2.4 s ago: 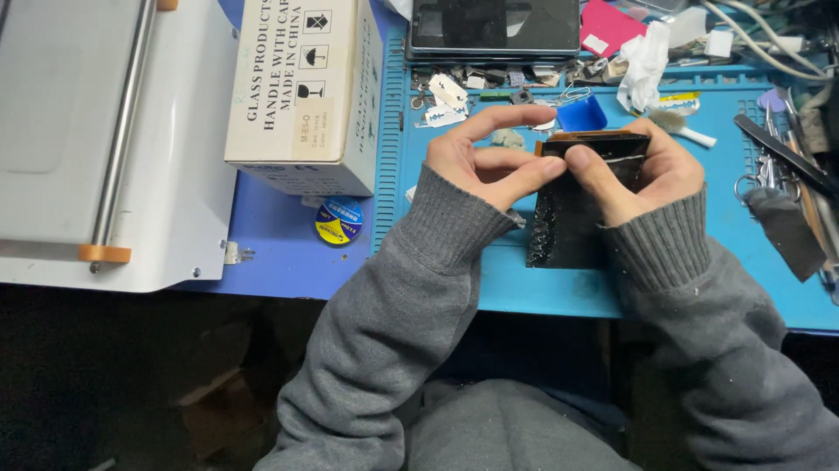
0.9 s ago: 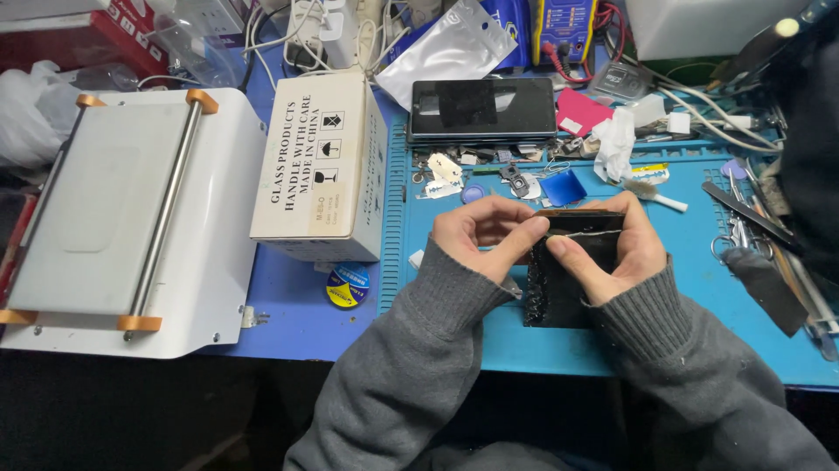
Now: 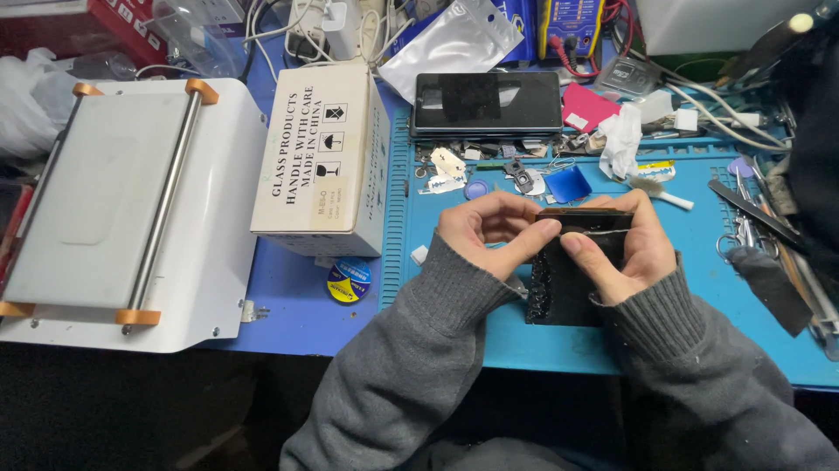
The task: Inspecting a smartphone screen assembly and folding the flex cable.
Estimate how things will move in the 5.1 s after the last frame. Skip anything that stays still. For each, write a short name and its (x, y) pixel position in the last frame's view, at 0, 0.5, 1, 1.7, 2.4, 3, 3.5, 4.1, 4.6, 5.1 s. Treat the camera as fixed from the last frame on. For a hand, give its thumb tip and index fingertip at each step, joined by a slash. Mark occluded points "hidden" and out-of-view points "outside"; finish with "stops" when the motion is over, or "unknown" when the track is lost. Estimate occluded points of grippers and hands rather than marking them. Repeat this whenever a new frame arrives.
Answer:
left hand: (555, 224)/(543, 212) (553, 234)/(542, 210) (545, 221)/(540, 208) (549, 230)/(539, 211) (547, 239)/(539, 209) (545, 229)/(536, 209) (546, 226)/(536, 211) (549, 230)/(538, 210) (557, 232)/(546, 211) (556, 233)/(544, 213)
right hand: (566, 235)/(592, 223) (575, 224)/(595, 218) (572, 233)/(595, 214) (558, 235)/(592, 215) (571, 228)/(597, 208) (574, 236)/(594, 202) (608, 223)/(600, 202) (583, 230)/(581, 221) (582, 211)/(579, 232) (615, 229)/(595, 226)

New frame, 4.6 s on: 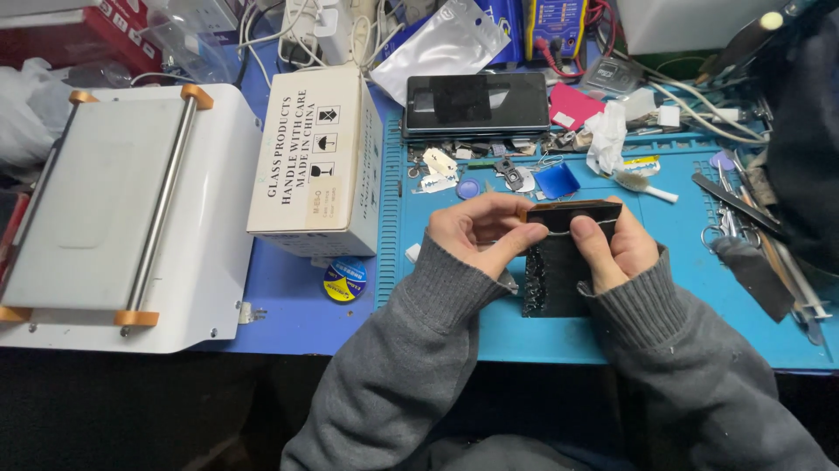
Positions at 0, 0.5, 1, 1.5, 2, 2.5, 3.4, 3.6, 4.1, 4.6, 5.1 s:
right hand: (570, 206)/(568, 227) (603, 223)/(584, 221) (591, 224)/(587, 242) (602, 219)/(621, 251) (604, 231)/(600, 229) (612, 219)/(607, 243) (617, 226)/(610, 227) (626, 222)/(614, 237) (616, 231)/(613, 231) (616, 225)/(616, 236) (626, 225)/(619, 238)

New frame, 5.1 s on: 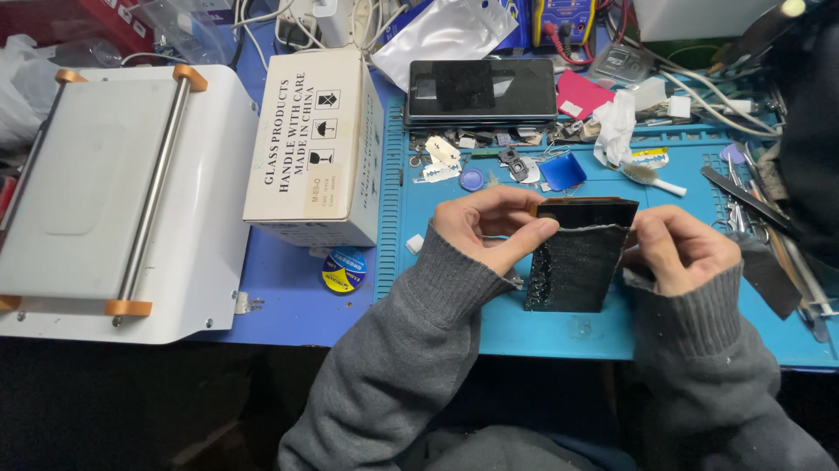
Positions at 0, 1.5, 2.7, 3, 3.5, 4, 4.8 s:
right hand: (637, 218)/(629, 231) (614, 227)/(620, 229) (608, 230)/(618, 234) (616, 231)/(621, 232) (604, 225)/(603, 220) (620, 215)/(611, 230) (611, 212)/(616, 237)

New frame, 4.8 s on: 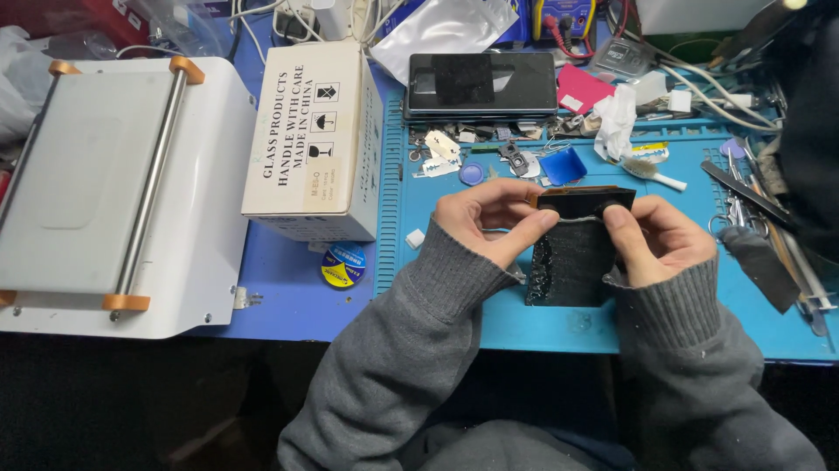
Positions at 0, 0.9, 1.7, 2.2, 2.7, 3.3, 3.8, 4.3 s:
right hand: (614, 208)/(618, 233) (607, 221)/(607, 217) (600, 216)/(600, 212) (596, 226)/(605, 217) (607, 203)/(607, 224) (597, 223)/(595, 205) (607, 210)/(607, 225) (603, 220)/(604, 226)

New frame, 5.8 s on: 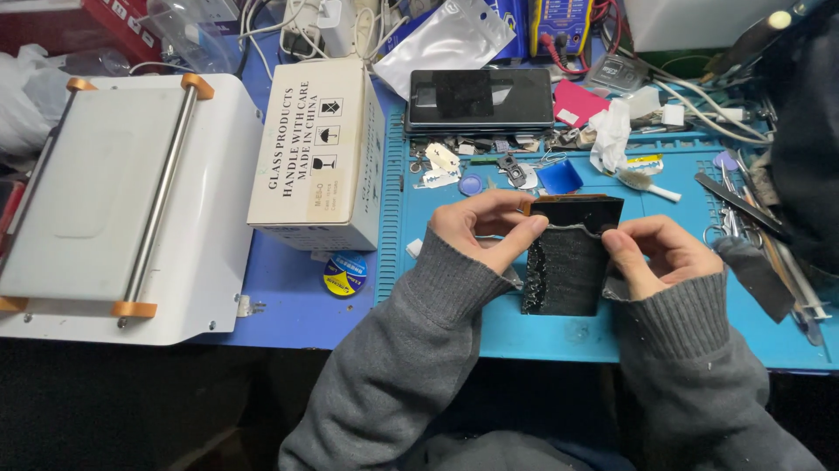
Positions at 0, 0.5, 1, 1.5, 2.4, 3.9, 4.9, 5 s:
right hand: (609, 230)/(613, 237) (626, 231)/(614, 234) (607, 240)/(615, 240) (620, 246)/(618, 227) (585, 238)/(585, 212) (576, 224)/(577, 223) (575, 229)/(572, 207) (577, 230)/(574, 211)

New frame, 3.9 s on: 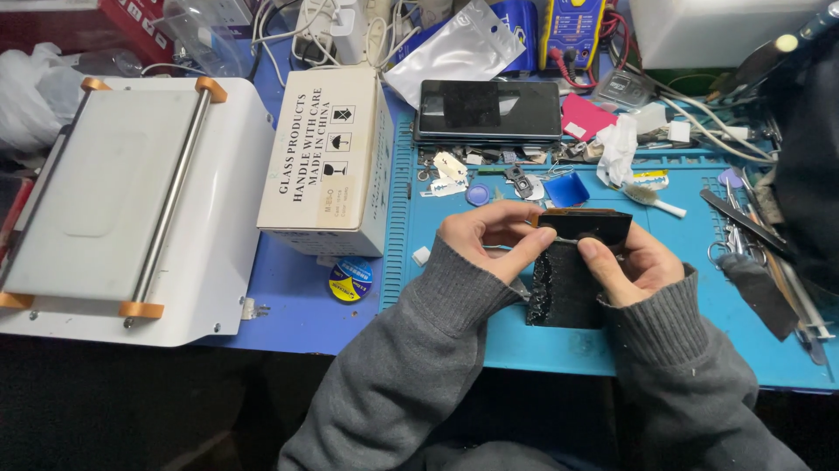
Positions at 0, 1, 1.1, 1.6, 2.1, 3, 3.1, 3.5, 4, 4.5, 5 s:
right hand: (582, 236)/(583, 236) (580, 241)/(577, 219) (583, 243)/(580, 223) (579, 254)/(577, 221) (589, 242)/(592, 252) (601, 238)/(610, 267) (594, 243)/(610, 265) (598, 260)/(608, 258) (597, 241)/(607, 261) (614, 252)/(603, 238) (606, 249)/(602, 244)

